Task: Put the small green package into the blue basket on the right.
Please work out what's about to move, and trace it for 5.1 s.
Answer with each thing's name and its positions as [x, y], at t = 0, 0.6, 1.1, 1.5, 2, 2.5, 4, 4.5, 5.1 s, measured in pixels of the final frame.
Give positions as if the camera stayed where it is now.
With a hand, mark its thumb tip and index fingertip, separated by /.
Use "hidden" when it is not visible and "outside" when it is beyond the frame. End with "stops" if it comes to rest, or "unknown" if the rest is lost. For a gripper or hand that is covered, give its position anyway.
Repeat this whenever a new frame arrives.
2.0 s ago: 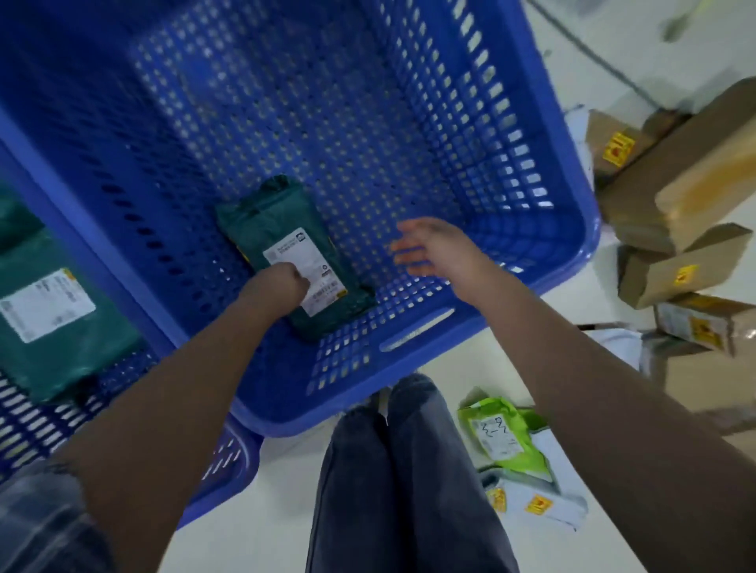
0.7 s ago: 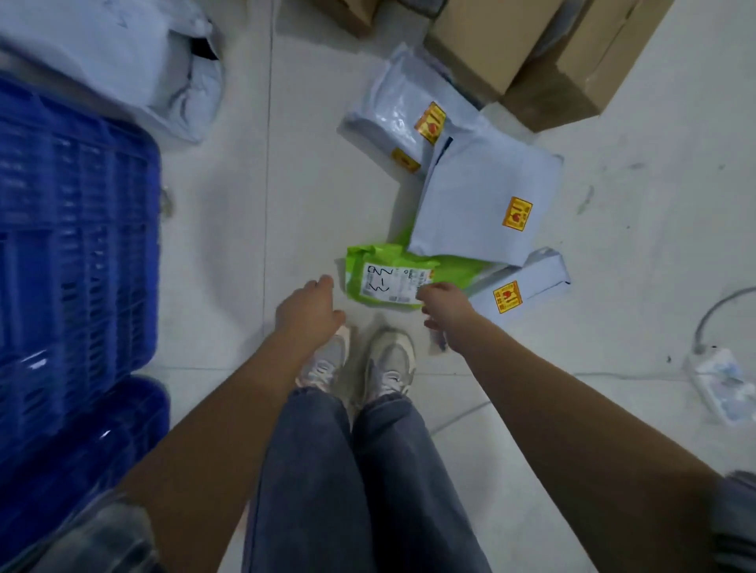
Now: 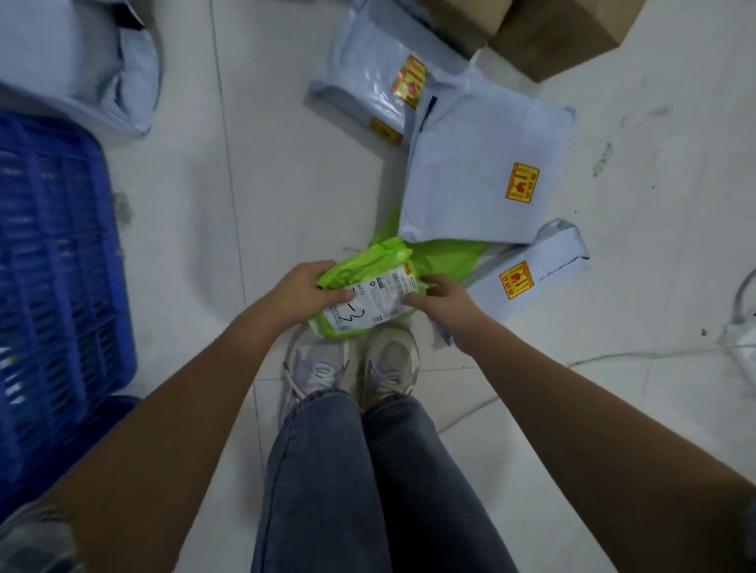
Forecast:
small lime green package marked 3-3: [367, 292] [52, 254] outside outside outside outside hidden hidden hidden
small lime green package marked 3-4: [439, 252] [439, 252] [439, 252] [439, 252] [439, 252] [439, 252] [439, 252] [430, 254] [422, 259]
left hand: [353, 295]/[348, 288] [2, 291]/[7, 273] outside outside outside [4, 420]/[7, 425] [319, 351]/[314, 364] [389, 246]/[376, 232] [413, 234]/[408, 234]
right hand: [397, 297]/[414, 276] [71, 268]/[57, 239] outside outside outside outside/[1, 376] [431, 306]/[428, 304] [475, 267]/[471, 266] [439, 263]/[443, 263]

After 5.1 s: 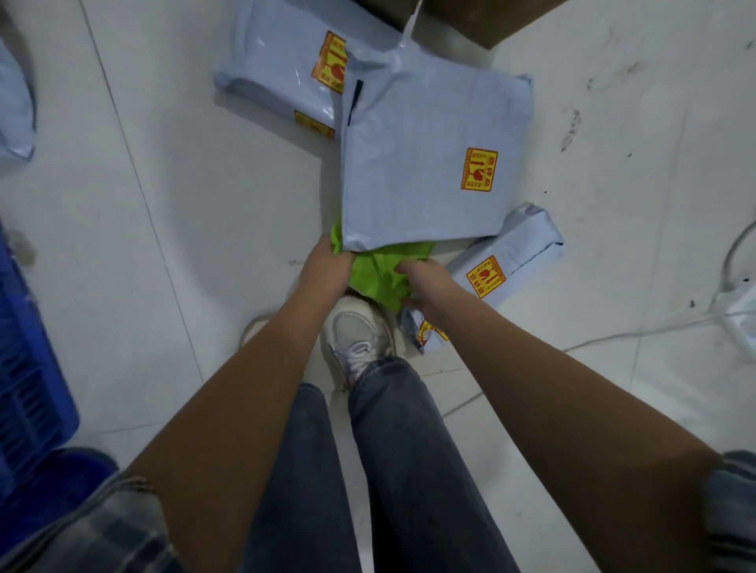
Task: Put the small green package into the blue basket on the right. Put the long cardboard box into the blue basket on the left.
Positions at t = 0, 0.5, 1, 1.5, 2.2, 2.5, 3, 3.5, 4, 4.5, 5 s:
small lime green package marked 3-4: [380, 263] [290, 247] [156, 195] outside outside outside outside outside stops
left hand: [359, 242]/[356, 240] [240, 247]/[254, 268] [64, 249]/[84, 225] unknown
right hand: [396, 269]/[403, 266] [327, 282]/[327, 247] [98, 228]/[99, 203] unknown

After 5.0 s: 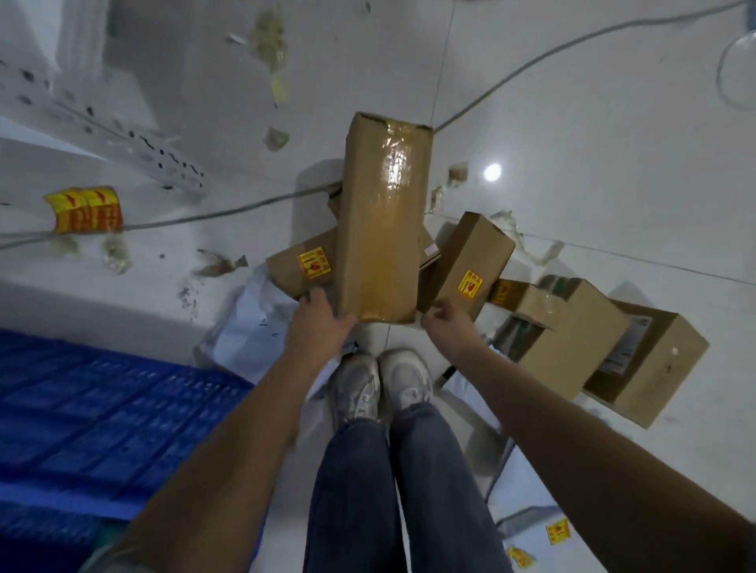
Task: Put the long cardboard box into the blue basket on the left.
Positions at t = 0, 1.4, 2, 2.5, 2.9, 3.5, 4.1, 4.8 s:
long cardboard box: [383, 219] [361, 255] [305, 396] outside outside outside outside outside
left hand: [358, 309]/[326, 299] [365, 311]/[321, 293] [199, 481]/[252, 467] outside outside outside outside outside
right hand: [426, 308]/[423, 302] [339, 418]/[436, 319] outside/[319, 479] outside outside outside outside outside

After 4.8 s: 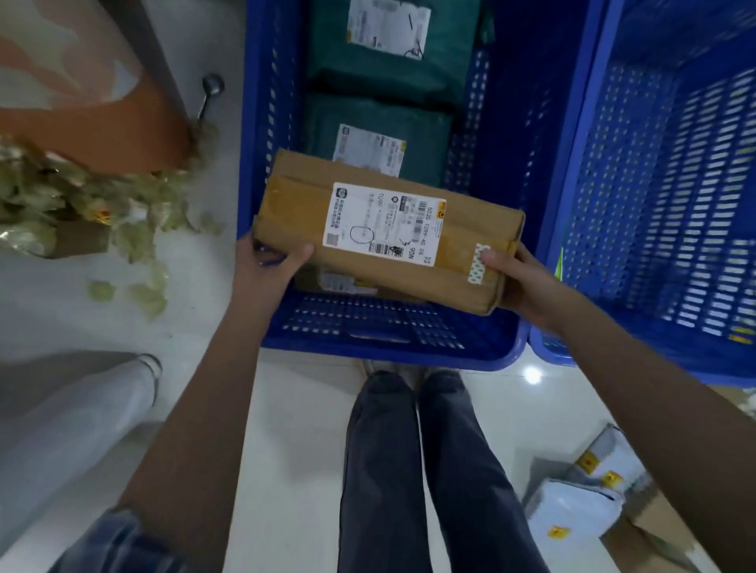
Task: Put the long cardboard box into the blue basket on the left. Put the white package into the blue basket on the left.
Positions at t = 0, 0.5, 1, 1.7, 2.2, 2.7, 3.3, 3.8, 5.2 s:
long cardboard box: [387, 233] [374, 280] [368, 283] [358, 280] [340, 274] stops
bulky white package with handwriting: [736, 321] [736, 321] [736, 321] [736, 321] [736, 321] [736, 321] [736, 321] [736, 321] [725, 334]
left hand: [310, 241]/[270, 225] [320, 289]/[282, 286] [317, 295]/[287, 303] [328, 307]/[323, 309] [403, 313]/[392, 320] [522, 356]/[519, 355] [677, 440]/[689, 454] [703, 423]/[683, 401] [687, 339]/[663, 329]
right hand: [476, 256]/[478, 232] [441, 291]/[455, 259] [434, 306]/[449, 274] [422, 308]/[447, 296] [525, 330]/[515, 326] [617, 466]/[621, 458] [666, 551]/[660, 550] [685, 510]/[684, 513] [708, 352]/[699, 350]

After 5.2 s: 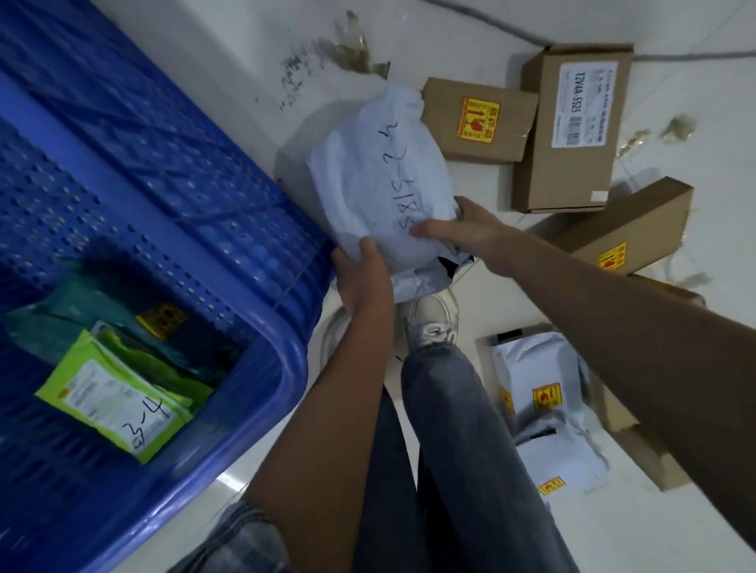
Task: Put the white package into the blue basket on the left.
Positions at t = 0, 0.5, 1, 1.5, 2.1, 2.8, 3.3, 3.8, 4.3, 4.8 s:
bulky white package with handwriting: [384, 195] [419, 226] [368, 258] [410, 396] outside outside outside outside outside outside
left hand: [368, 241]/[354, 242] [441, 264]/[347, 216] [416, 128]/[263, 229] [244, 293]/[317, 344] outside outside outside outside outside outside
right hand: [404, 230]/[417, 218] [453, 280]/[500, 240] [372, 388]/[360, 324] [385, 535]/[339, 527] outside outside outside outside outside outside

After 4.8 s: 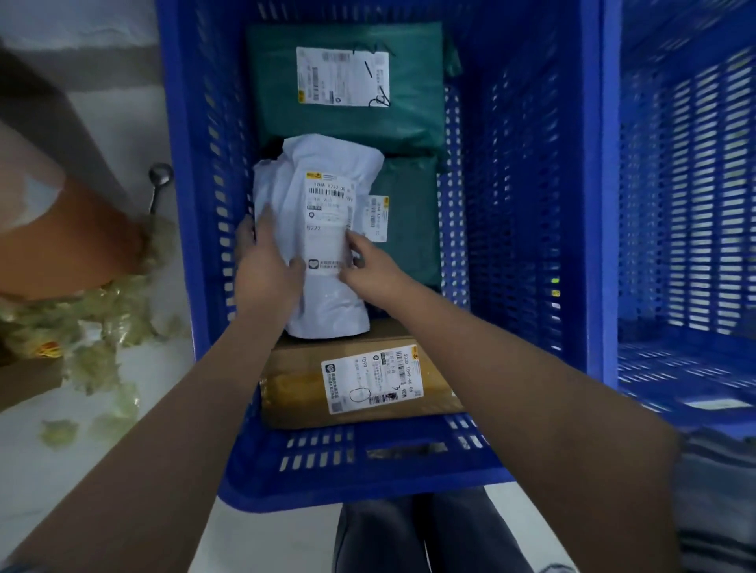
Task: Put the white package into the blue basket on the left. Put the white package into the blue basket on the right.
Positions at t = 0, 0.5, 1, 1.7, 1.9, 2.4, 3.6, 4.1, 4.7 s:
left hand: [295, 254]/[267, 203] [331, 258]/[298, 200] [540, 304]/[517, 272] outside [748, 538]/outside outside/[751, 539] outside outside outside
right hand: [334, 269]/[342, 232] [342, 256]/[342, 225] [647, 348]/[662, 344] outside outside outside outside outside outside

